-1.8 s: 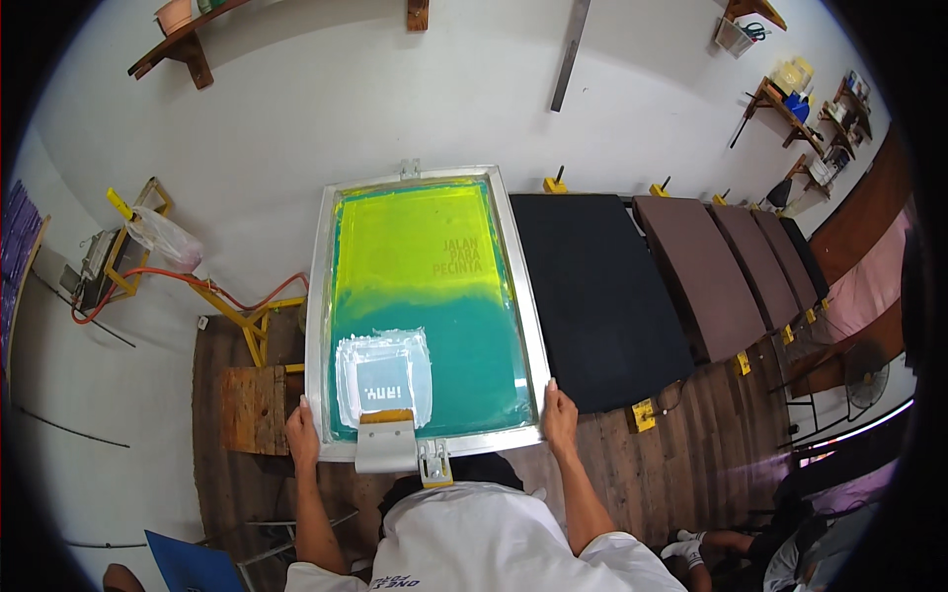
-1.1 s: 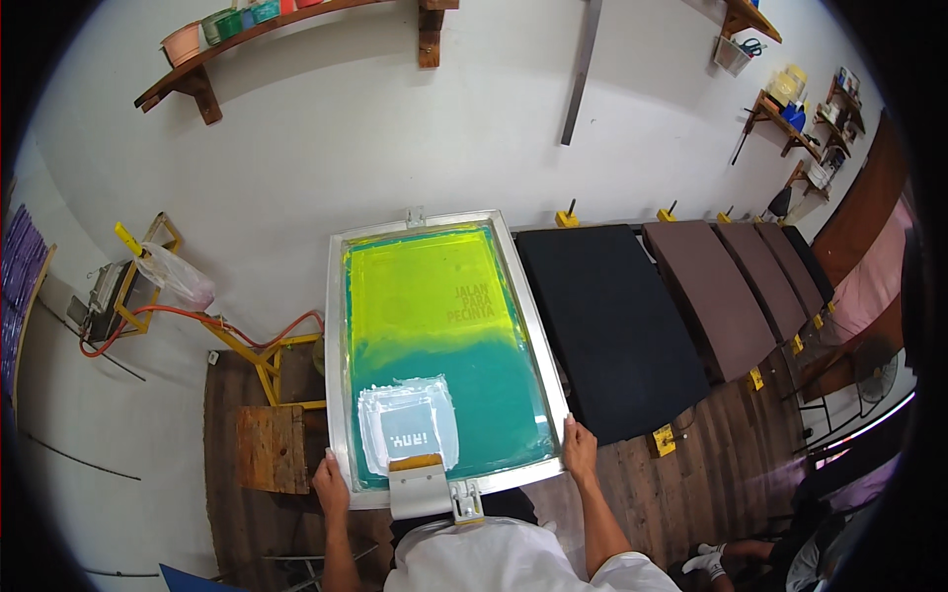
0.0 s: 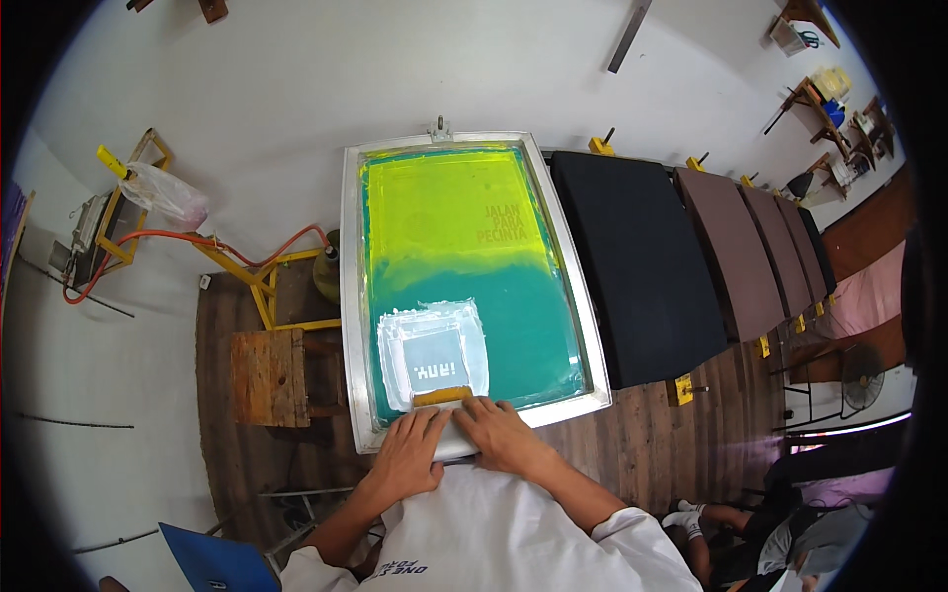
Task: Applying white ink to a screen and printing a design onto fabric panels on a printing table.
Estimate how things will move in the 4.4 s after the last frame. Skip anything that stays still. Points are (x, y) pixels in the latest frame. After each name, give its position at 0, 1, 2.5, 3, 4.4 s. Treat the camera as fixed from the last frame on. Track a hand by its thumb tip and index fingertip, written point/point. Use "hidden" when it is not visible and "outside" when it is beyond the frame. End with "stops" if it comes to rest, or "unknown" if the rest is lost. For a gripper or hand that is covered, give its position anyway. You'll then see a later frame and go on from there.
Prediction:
metal-handled squeegee: (446, 419) (442, 411) (434, 388) (416, 367) (437, 379)
left hand: (441, 463)/(446, 413) (421, 432)/(435, 403) (410, 398)/(431, 380) (393, 381)/(412, 356) (411, 401)/(427, 372)
right hand: (478, 454)/(456, 413) (467, 429)/(449, 404) (459, 401)/(446, 379) (436, 379)/(426, 356) (459, 393)/(444, 370)

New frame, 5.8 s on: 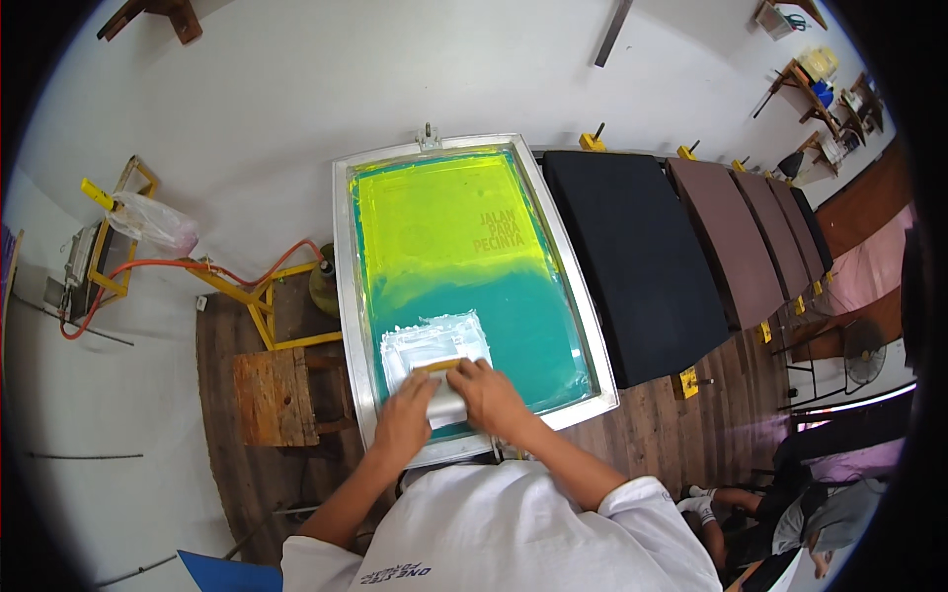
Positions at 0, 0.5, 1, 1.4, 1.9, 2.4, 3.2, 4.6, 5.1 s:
metal-handled squeegee: (443, 389) (436, 374) (434, 385) (430, 365) (448, 423) (443, 401) (443, 414) (446, 428) (452, 431)
left hand: (421, 415)/(436, 385) (414, 389)/(427, 362) (412, 402)/(428, 372) (405, 380)/(422, 351) (420, 443)/(438, 412) (416, 434)/(435, 399) (417, 442)/(433, 404) (417, 455)/(441, 419) (418, 450)/(438, 417)
right hand: (469, 402)/(454, 382) (463, 378)/(446, 360) (466, 392)/(443, 369) (457, 372)/(442, 353) (472, 435)/(461, 412) (464, 416)/(453, 396) (472, 431)/(455, 405) (466, 443)/(457, 420) (495, 451)/(498, 411)

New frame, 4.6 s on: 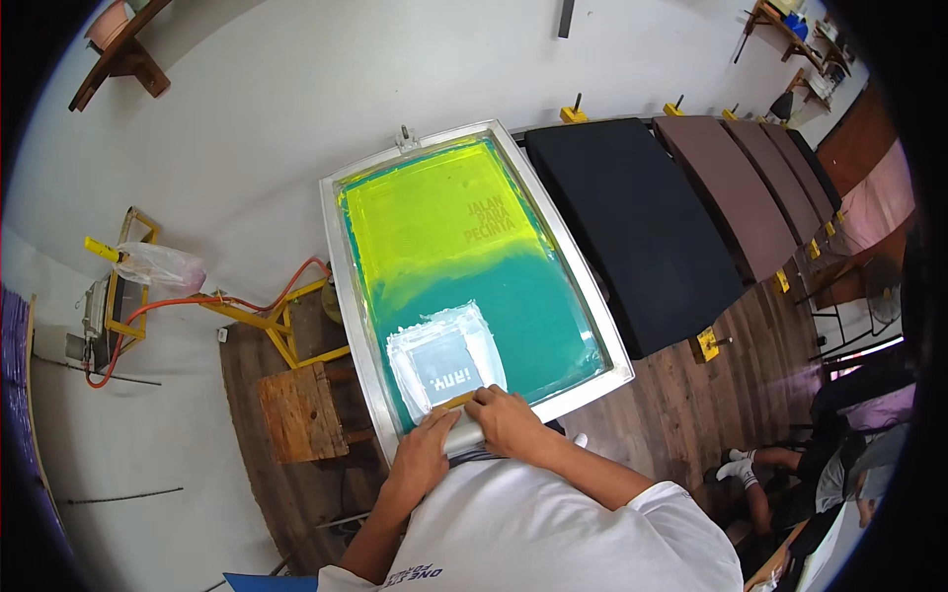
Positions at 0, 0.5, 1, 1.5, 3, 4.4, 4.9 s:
right hand: (484, 434)/(473, 412) (511, 438)/(508, 399) (524, 452)/(530, 460) (524, 450)/(534, 461) (517, 451)/(526, 456) (517, 448)/(527, 457) (490, 437)/(480, 407)

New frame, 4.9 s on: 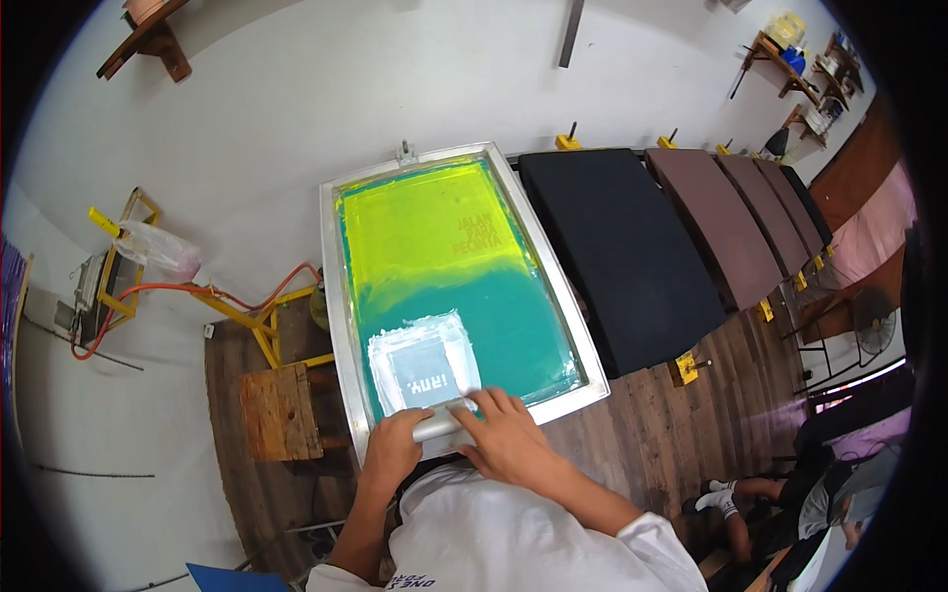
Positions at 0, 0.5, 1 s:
metal-handled squeegee: (441, 422) (395, 363) (388, 380)
left hand: (411, 437)/(428, 413) (390, 379)/(395, 361) (372, 392)/(388, 366)
right hand: (468, 441)/(461, 410) (423, 369)/(412, 357) (415, 387)/(398, 368)

